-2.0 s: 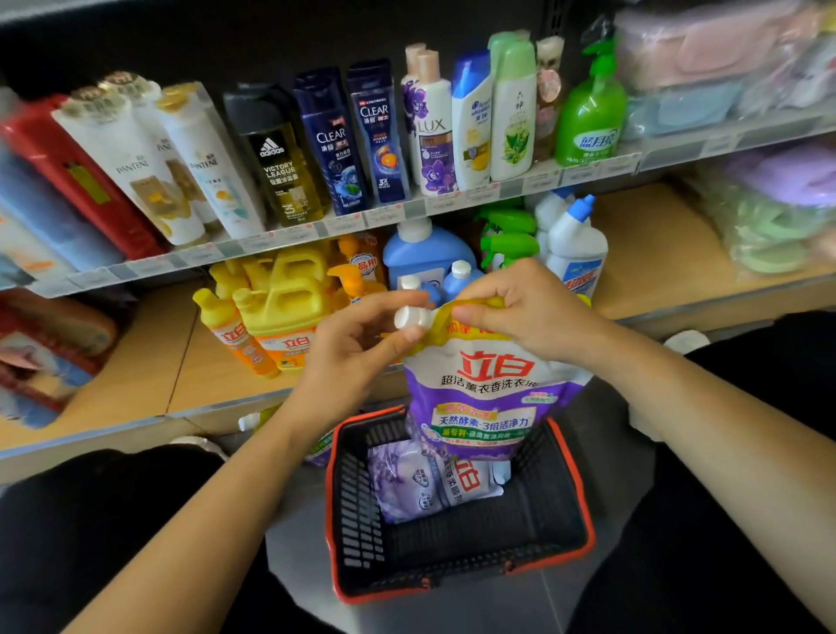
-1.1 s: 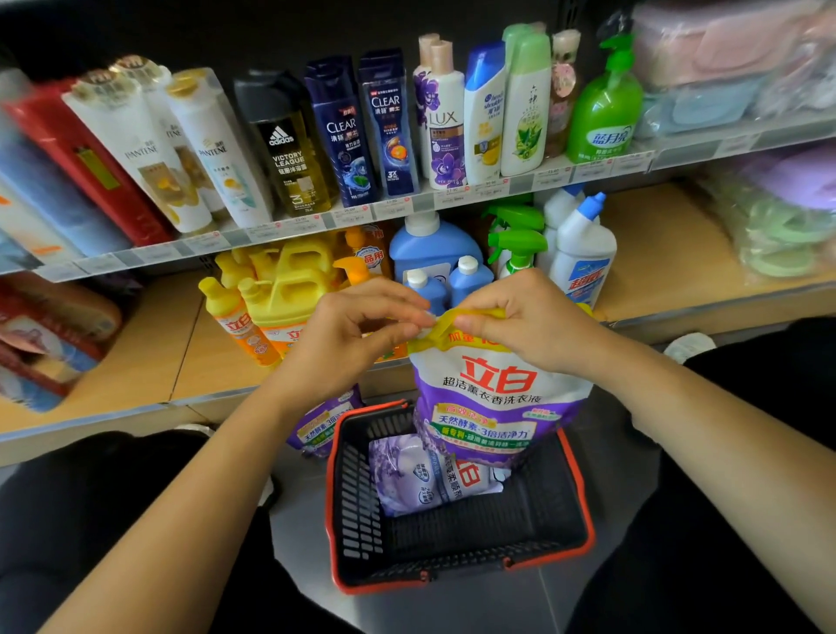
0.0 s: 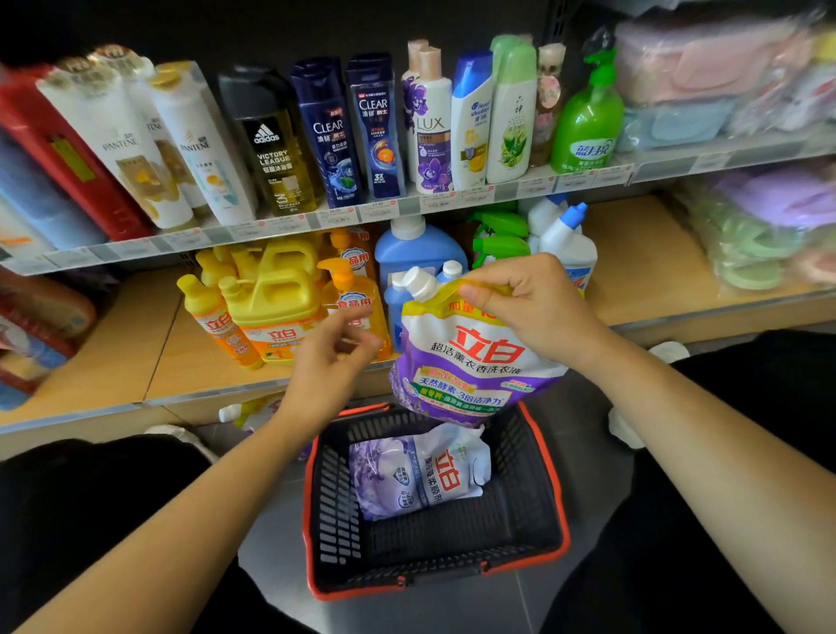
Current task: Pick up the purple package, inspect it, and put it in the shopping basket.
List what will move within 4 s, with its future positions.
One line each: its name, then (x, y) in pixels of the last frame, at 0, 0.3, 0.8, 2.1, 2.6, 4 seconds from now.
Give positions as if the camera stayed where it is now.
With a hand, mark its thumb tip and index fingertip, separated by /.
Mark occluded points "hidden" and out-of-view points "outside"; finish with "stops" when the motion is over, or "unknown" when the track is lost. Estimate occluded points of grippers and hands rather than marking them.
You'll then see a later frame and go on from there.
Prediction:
purple and white detergent pouch with yellow top: (475, 356) (481, 339) (469, 315) (469, 337) (479, 330) (487, 331)
left hand: (376, 340)/(374, 312) (403, 356)/(414, 366) (373, 328)/(373, 324) (447, 380)/(450, 308) (418, 353)/(424, 322) (468, 414)/(476, 354)
right hand: (463, 286)/(450, 288) (482, 263)/(466, 258) (546, 256)/(543, 274) (490, 278)/(480, 279) (514, 257)/(508, 260) (517, 249)/(507, 250)

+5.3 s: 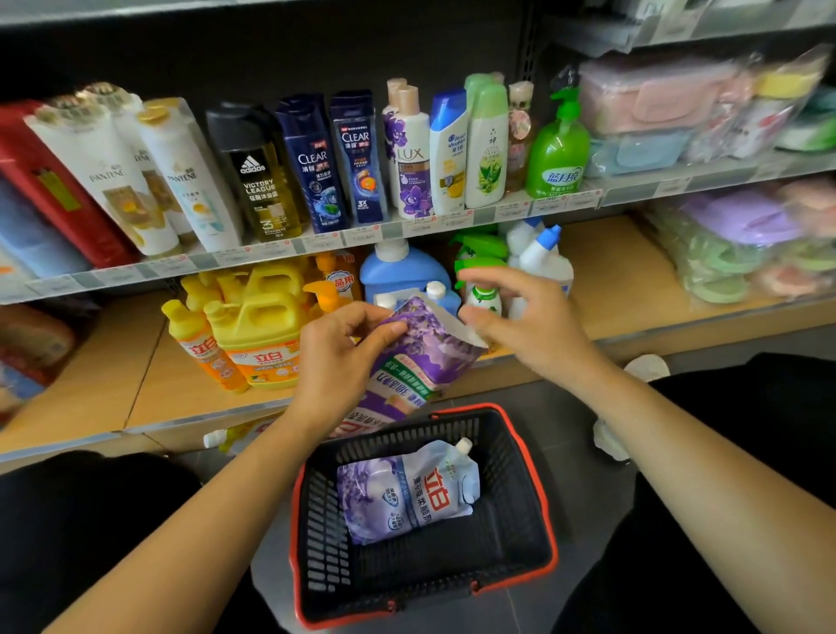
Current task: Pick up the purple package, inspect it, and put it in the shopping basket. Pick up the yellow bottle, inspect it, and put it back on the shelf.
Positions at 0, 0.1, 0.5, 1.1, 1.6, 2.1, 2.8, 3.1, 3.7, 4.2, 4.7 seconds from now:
purple and white detergent pouch with yellow top: (408, 363) (392, 378) (412, 385) (474, 329) (435, 348) (377, 411) (395, 361) (384, 362) (347, 399) (347, 435) (339, 443)
black shopping basket with red rim: (421, 515) (421, 515) (421, 515) (421, 515) (421, 515) (421, 515) (421, 515) (421, 515) (422, 522) (428, 530) (435, 537)
left hand: (400, 322)/(398, 324) (394, 322)/(394, 324) (389, 340)/(391, 334) (398, 399)/(401, 389) (354, 325)/(360, 325) (384, 335)/(386, 336) (293, 413)/(286, 366) (302, 441)/(269, 381) (308, 528)/(295, 491) (304, 540)/(296, 503) (223, 438)/(204, 424)
right hand: (461, 308)/(460, 274) (426, 348)/(425, 314) (425, 310)/(437, 326) (510, 240)/(505, 262) (528, 275)/(528, 301) (411, 367)/(406, 327) (398, 316)/(434, 334) (379, 318)/(415, 332) (346, 368)/(372, 374) (381, 413)/(396, 420) (347, 427)/(344, 422)

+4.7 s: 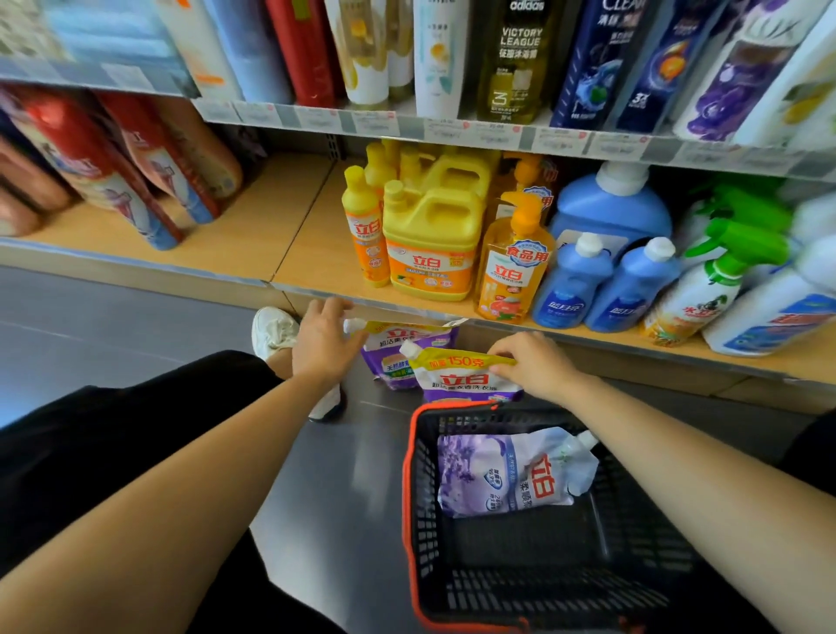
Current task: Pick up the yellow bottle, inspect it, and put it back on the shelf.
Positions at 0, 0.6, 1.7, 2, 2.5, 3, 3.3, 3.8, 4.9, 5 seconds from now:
purple and white detergent pouch with yellow top: (464, 376) (460, 381) (490, 384) stops
slim yellow bottle with orange label: (366, 226) (366, 226) (504, 286) (552, 282) (607, 263) (590, 265) (592, 264) (656, 320) (664, 316) (671, 316)
left hand: (364, 329)/(349, 308) (377, 221)/(357, 203) (478, 230)/(488, 210) (513, 221)/(495, 213) (582, 215)/(568, 199) (569, 209)/(554, 197) (575, 219)/(567, 180) (667, 279)/(685, 207) (659, 213)/(662, 158) (663, 209)/(659, 158)
right hand: (488, 368)/(484, 361) (467, 361)/(466, 355) (503, 361)/(537, 324) (580, 349)/(606, 325) (673, 339)/(665, 313) (665, 330)/(640, 312) (660, 323)/(608, 322) (617, 343)/(637, 282) (615, 326)/(661, 266) (618, 326)/(670, 265)

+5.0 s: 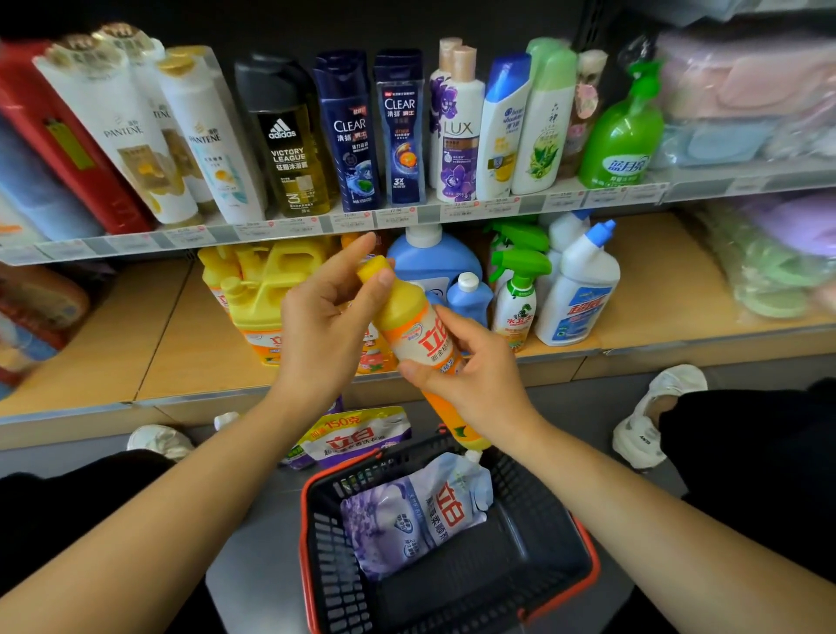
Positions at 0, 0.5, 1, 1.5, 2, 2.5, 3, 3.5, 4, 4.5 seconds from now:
slim yellow bottle with orange label: (426, 346) (443, 335) (446, 323) (444, 326) (444, 355) (452, 336) (416, 327) (427, 357) (420, 369) (387, 333)
left hand: (384, 275)/(378, 238) (392, 301)/(396, 260) (395, 323)/(365, 282) (396, 324)/(398, 284) (376, 290)/(384, 252) (436, 401)/(434, 355) (406, 336)/(389, 291) (444, 379)/(432, 314) (446, 372)/(427, 309) (356, 299)/(336, 274)
right hand: (401, 363)/(419, 308) (425, 364)/(440, 304) (442, 357)/(455, 292) (438, 360)/(451, 293) (429, 367)/(439, 319) (463, 314)/(452, 305) (475, 324)/(476, 331) (421, 348)/(438, 343) (444, 323)/(432, 319) (452, 407)/(442, 358)

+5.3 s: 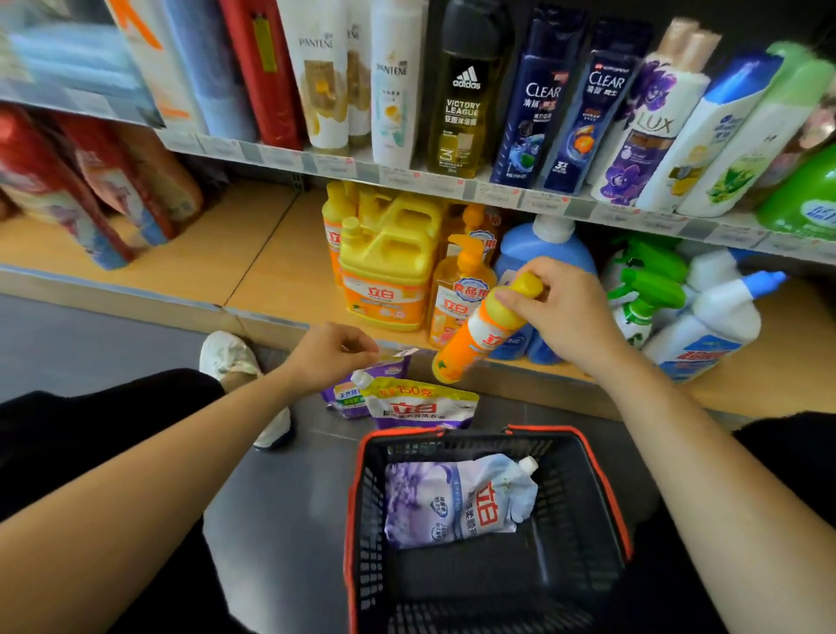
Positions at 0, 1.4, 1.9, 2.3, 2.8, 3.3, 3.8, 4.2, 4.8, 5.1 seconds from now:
slim yellow bottle with orange label: (485, 328) (471, 378) stops
large yellow jug with handle and orange label: (387, 276) (389, 284) (531, 380) (605, 433) (613, 407) (629, 421) (629, 410) (621, 422) (637, 389) (647, 357)
left hand: (376, 358)/(375, 357) (379, 255)/(372, 231) (500, 304)/(508, 286) (569, 345)/(593, 323) (558, 340)/(566, 293) (574, 339)/(593, 317) (578, 332)/(585, 313) (597, 345)/(589, 345) (524, 354)/(546, 336) (543, 376)/(530, 360)
right hand: (498, 290)/(521, 299) (443, 287)/(455, 255) (530, 318)/(535, 299) (636, 360)/(617, 331) (602, 353)/(606, 329) (623, 358)/(629, 334) (615, 357)/(622, 333) (601, 368)/(606, 339) (681, 332)/(695, 313) (738, 312)/(734, 298)

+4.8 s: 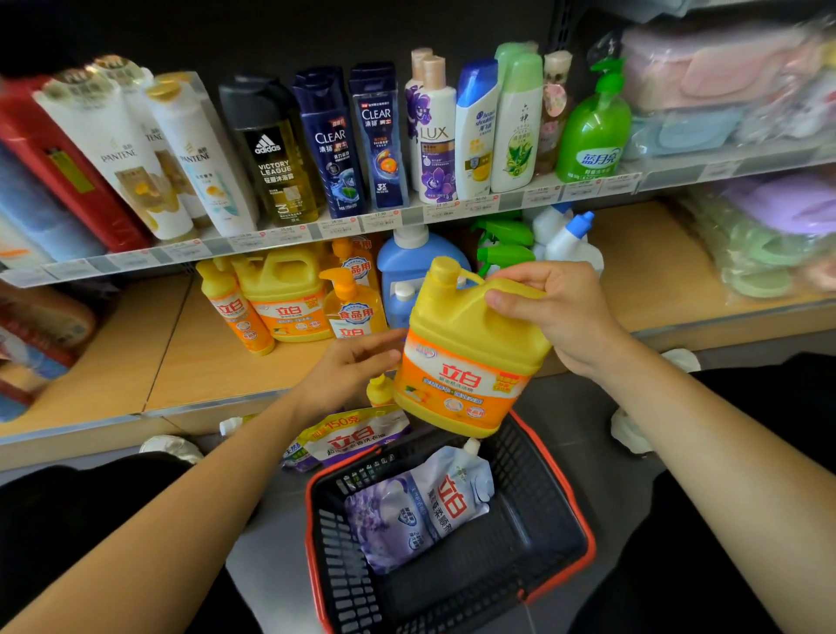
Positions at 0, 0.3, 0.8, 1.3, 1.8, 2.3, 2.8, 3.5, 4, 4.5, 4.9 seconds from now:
large yellow jug with handle and orange label: (468, 353) (471, 324) (447, 291) (425, 338) (436, 358) (440, 370) (444, 348) (453, 334) (395, 324) (262, 405) (217, 484)
left hand: (397, 355)/(412, 333) (417, 368)/(416, 357) (392, 318)/(392, 294) (434, 361)/(408, 280) (431, 344)/(421, 285) (433, 351)/(443, 325) (408, 334)/(400, 292) (380, 330)/(365, 286) (331, 358)/(351, 386) (205, 410)/(180, 415) (231, 450)/(196, 471)
right hand: (487, 295)/(490, 277) (524, 264)/(521, 253) (534, 271)/(522, 273) (458, 351)/(459, 284) (445, 369)/(443, 295) (429, 382)/(430, 308) (444, 356)/(457, 283) (468, 317)/(478, 272) (429, 286)/(438, 260) (329, 432)/(325, 391) (352, 477)/(349, 465)

